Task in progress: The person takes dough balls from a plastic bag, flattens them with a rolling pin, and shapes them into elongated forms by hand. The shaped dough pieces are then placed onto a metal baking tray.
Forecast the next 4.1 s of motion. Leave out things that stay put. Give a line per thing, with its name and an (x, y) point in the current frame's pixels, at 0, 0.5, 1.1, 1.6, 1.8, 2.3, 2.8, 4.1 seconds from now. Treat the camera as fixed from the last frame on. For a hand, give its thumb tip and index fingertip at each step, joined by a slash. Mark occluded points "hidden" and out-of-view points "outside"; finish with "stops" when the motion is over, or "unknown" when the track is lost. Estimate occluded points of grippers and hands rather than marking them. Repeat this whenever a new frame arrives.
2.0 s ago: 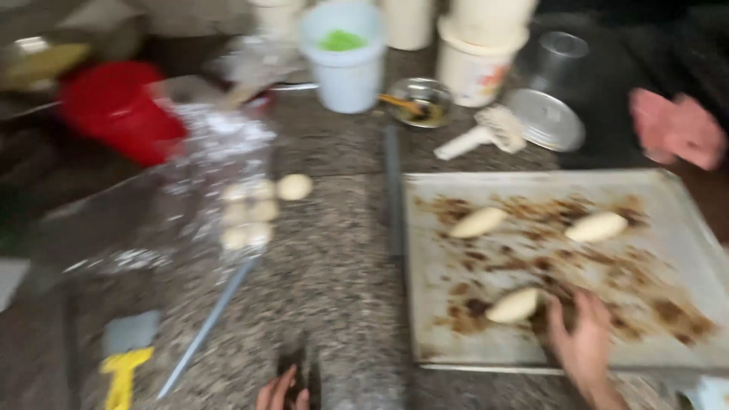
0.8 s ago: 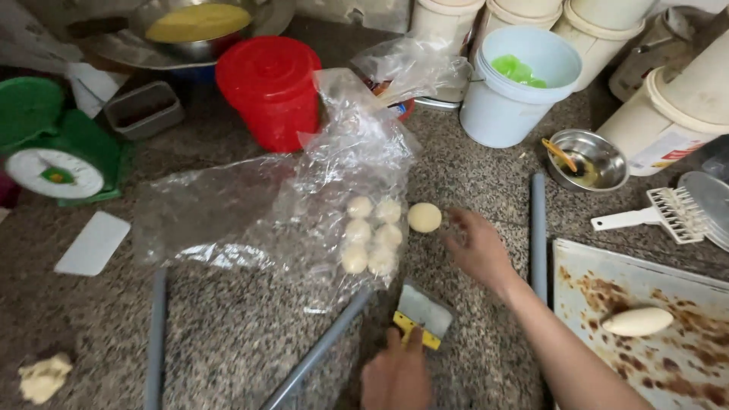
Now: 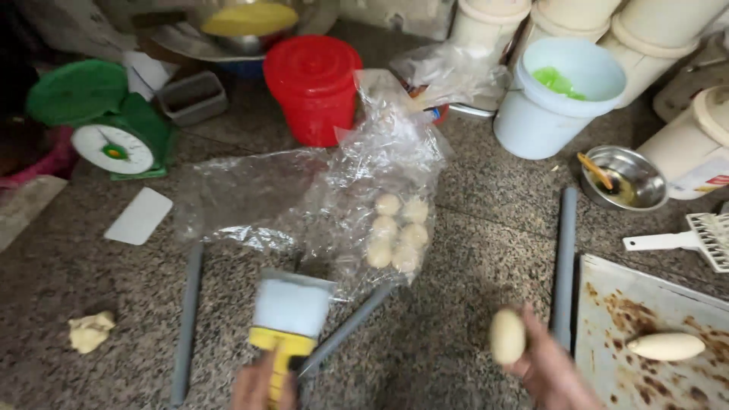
yellow-handled dough scraper: (282, 341) (237, 334) stops
pale dough piece: (507, 336) (438, 378) (432, 390) (429, 394) (450, 390) (426, 390) stops
thin gray rolling pin: (344, 331) (344, 331) (344, 331) (344, 331) (344, 331) (344, 331) (415, 365) (414, 400)
left hand: (291, 321)/(291, 299) (392, 348)/(393, 319) (409, 341)/(437, 365) (416, 332)/(426, 378) (461, 352)/(451, 348) (366, 385)/(381, 369) (404, 378)/(415, 346) (393, 391)/(394, 385)
right hand: (516, 310)/(505, 310) (445, 362)/(436, 344) (431, 389)/(434, 383) (434, 386)/(429, 382) (465, 380)/(453, 369) (500, 401)/(488, 378) (458, 390)/(451, 360) (450, 393)/(457, 393)

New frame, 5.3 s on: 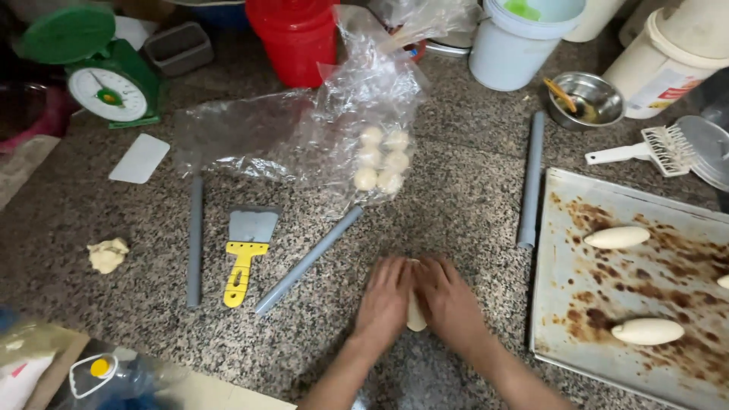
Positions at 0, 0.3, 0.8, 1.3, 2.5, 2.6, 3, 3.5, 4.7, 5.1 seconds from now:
pale dough piece: (416, 298) (412, 276) (413, 277) (415, 276) (414, 286) (413, 289) (413, 291) (413, 301) (415, 322) (428, 321)
left hand: (400, 292)/(410, 264) (416, 310)/(413, 279) (408, 314)/(412, 284) (409, 313)/(415, 282) (411, 330)/(415, 299) (411, 333)/(412, 300) (409, 330)/(416, 301) (412, 334)/(414, 305) (411, 368)/(416, 334) (412, 333)/(421, 301)
right hand: (417, 291)/(410, 267) (417, 310)/(410, 281) (415, 312)/(411, 285) (416, 312)/(414, 283) (418, 333)/(412, 299) (416, 335)/(410, 302) (422, 335)/(416, 296) (430, 327)/(426, 305) (423, 374)/(415, 341) (431, 330)/(428, 306)

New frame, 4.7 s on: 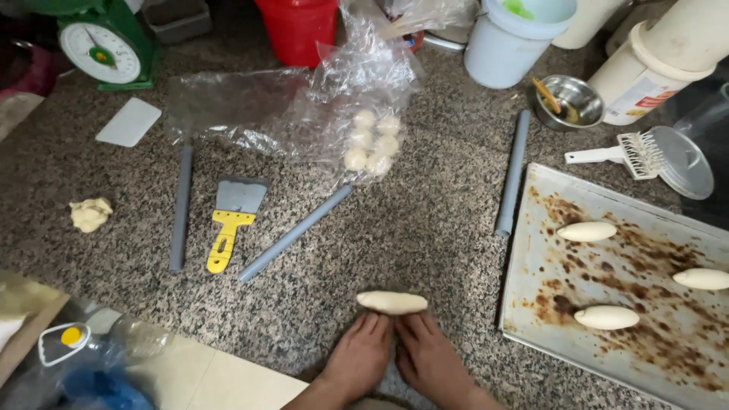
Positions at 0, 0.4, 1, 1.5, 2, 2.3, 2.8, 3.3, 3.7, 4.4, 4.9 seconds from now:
pale dough piece: (392, 302) (404, 301) (399, 330) (412, 275) (411, 273) (395, 331) (398, 328) (401, 301) (407, 279) (394, 353) (555, 404)
left hand: (385, 346)/(392, 315) (388, 313)/(399, 282) (398, 363)/(402, 318) (425, 263)/(429, 246) (434, 240)/(427, 224) (399, 359)/(408, 311) (399, 361)/(404, 315) (410, 306)/(413, 276) (430, 242)/(424, 221) (378, 365)/(384, 342) outside/(540, 380)
right hand: (396, 351)/(390, 320) (407, 310)/(405, 287) (394, 346)/(403, 315) (423, 267)/(431, 243) (433, 239)/(442, 228) (390, 354)/(405, 319) (391, 350)/(404, 318) (408, 303)/(410, 277) (428, 238)/(439, 227) (389, 360)/(399, 340) outside/(552, 390)

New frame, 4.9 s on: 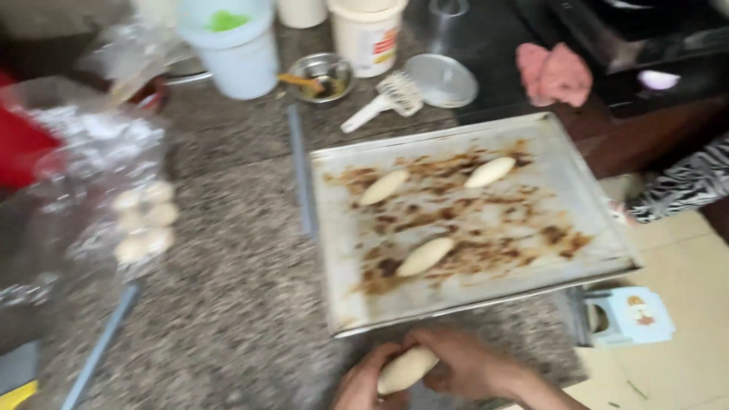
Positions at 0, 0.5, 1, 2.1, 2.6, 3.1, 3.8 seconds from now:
pale dough piece: (407, 369) (541, 260) (542, 234) (545, 228) stops
left hand: (401, 397)/(403, 346) (534, 281)/(527, 250) (535, 254)/(522, 230) (529, 250)/(521, 225) (522, 254)/(502, 225) (488, 235)/(477, 213) (485, 191)/(484, 164)
right hand: (429, 383)/(407, 353) (551, 273)/(528, 254) (551, 248)/(531, 230) (560, 239)/(537, 219) (572, 232)/(559, 208) (553, 197)/(547, 172) (506, 178)/(489, 165)

